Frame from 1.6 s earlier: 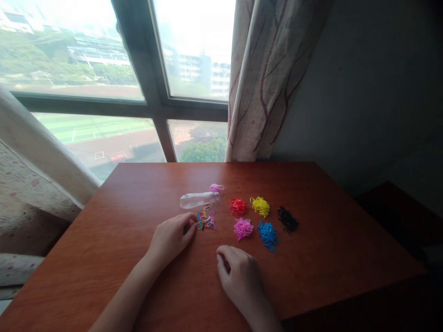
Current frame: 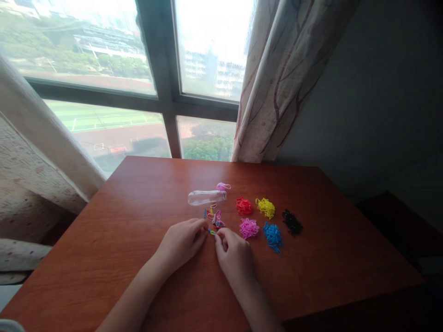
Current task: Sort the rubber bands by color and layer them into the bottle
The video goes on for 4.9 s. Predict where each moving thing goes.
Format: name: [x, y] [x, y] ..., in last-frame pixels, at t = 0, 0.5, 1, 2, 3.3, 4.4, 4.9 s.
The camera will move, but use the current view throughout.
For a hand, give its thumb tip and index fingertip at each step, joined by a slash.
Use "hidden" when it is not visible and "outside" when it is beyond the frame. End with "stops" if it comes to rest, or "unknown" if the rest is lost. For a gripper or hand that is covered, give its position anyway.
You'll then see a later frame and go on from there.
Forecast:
yellow rubber band: [213, 232] [241, 221] hidden hidden hidden hidden hidden
left hand: [202, 232]/[206, 235] [202, 231]/[205, 235] [204, 231]/[204, 235] [203, 221]/[202, 214] [210, 228]/[213, 228] stops
right hand: [220, 237]/[217, 239] [247, 225]/[244, 226] [275, 204]/[274, 206] [226, 247]/[220, 249] stops

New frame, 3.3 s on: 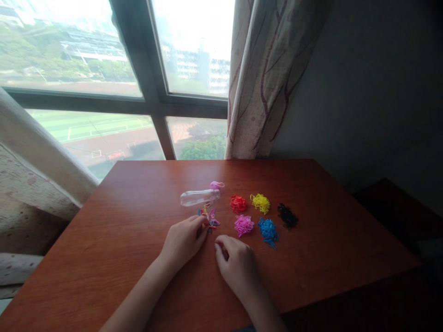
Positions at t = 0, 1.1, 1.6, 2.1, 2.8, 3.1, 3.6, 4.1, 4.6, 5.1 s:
red rubber band: hidden hidden [208, 226] [236, 198] hidden hidden hidden hidden hidden hidden
black rubber band: hidden hidden hidden hidden [210, 227] [210, 227] [214, 229] [217, 228] [290, 218] [284, 221]
left hand: [204, 228]/[208, 228] [207, 228]/[207, 228] [205, 227]/[207, 227] [234, 198]/[235, 199] [198, 230]/[200, 233] stops
right hand: [221, 246]/[216, 249] [221, 247]/[216, 250] [221, 246]/[216, 250] [220, 247]/[215, 249] [219, 239]/[216, 240] [216, 234]/[212, 234] [219, 235]/[215, 235] [222, 234]/[219, 234] [294, 217]/[294, 218] [270, 227]/[268, 227]

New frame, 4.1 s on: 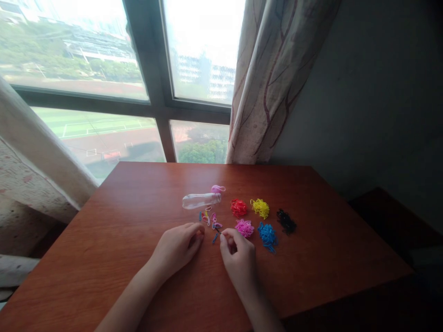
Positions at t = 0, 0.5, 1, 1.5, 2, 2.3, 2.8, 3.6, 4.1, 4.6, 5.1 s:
blue rubber band: [215, 239] [215, 239] [215, 239] [215, 239] [215, 239] [215, 239] [215, 239] [215, 239] [215, 239] [227, 231] [273, 226]
black rubber band: [218, 231] [289, 224] [283, 226] [278, 229] [277, 224] [278, 223] hidden hidden hidden hidden hidden
left hand: [199, 235]/[201, 239] [199, 235]/[201, 238] [199, 235]/[201, 239] [199, 235]/[201, 237] [199, 235]/[202, 238] [199, 235]/[201, 238] [199, 236]/[202, 238] [212, 246]/[212, 243] [208, 239]/[208, 244] [224, 233]/[227, 235] [267, 232]/[266, 230]
right hand: [224, 237]/[221, 238] [293, 223]/[292, 224] [270, 232]/[268, 232] [281, 229]/[279, 227] [282, 227]/[279, 224] [280, 226]/[278, 224] [281, 229]/[276, 224] [228, 252]/[220, 250] [229, 253]/[220, 251] [229, 254]/[222, 257] [231, 257]/[226, 261]

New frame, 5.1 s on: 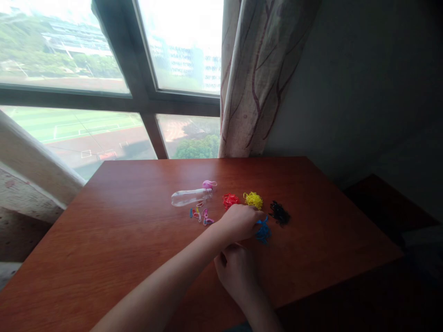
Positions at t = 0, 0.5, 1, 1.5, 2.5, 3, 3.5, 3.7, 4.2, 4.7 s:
blue rubber band: hidden [209, 223] [209, 223] [207, 222] [217, 232] [271, 233] hidden hidden hidden hidden
pink rubber band: hidden hidden hidden hidden hidden hidden [205, 221] [205, 221] [204, 221] [227, 227]
left hand: [259, 226]/[259, 224] [201, 224]/[205, 225] [193, 229]/[196, 230] [192, 230]/[196, 231] [191, 231]/[195, 232] [192, 229]/[195, 232] [200, 230]/[198, 229] [205, 229]/[202, 228] [202, 227]/[203, 227] [217, 233]/[221, 236]
right hand: [223, 253]/[218, 257] [221, 249]/[212, 247] [215, 234]/[213, 224] [211, 229]/[210, 220] [220, 235]/[215, 233] [273, 235]/[273, 233] [254, 241]/[252, 236] [240, 245]/[234, 241] [221, 250]/[212, 250] [222, 257]/[215, 262]

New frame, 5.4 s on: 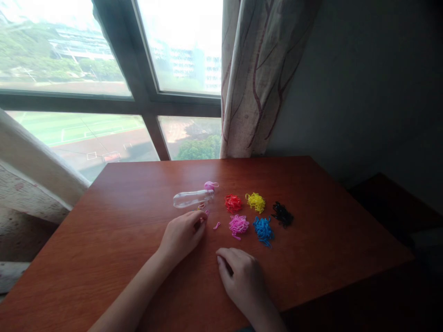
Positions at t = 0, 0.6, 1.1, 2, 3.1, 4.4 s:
left hand: [203, 222]/[205, 222] [195, 229]/[197, 231] [192, 229]/[193, 231] [191, 229]/[193, 232] [191, 229]/[193, 232] [196, 222]/[200, 216]
right hand: [224, 258]/[215, 259] [222, 242]/[219, 244] [217, 230]/[215, 232] [218, 233]/[215, 236] [223, 247]/[217, 248] [213, 251]/[203, 249]

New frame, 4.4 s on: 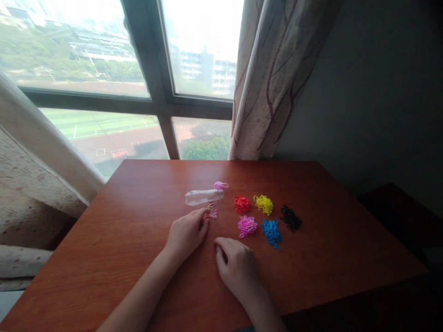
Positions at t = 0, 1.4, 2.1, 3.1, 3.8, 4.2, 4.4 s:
pink rubber band: [213, 215] [243, 220] hidden hidden hidden hidden hidden
small bunch of pink rubber bands: hidden hidden [215, 214] [215, 219] [214, 231] stops
left hand: [206, 220]/[209, 214] [240, 223]/[244, 222] [199, 223]/[200, 224] unknown
right hand: [222, 248]/[213, 245] [225, 256]/[217, 258] [225, 251]/[216, 245] [216, 220]/[216, 223] [219, 237]/[215, 239] stops

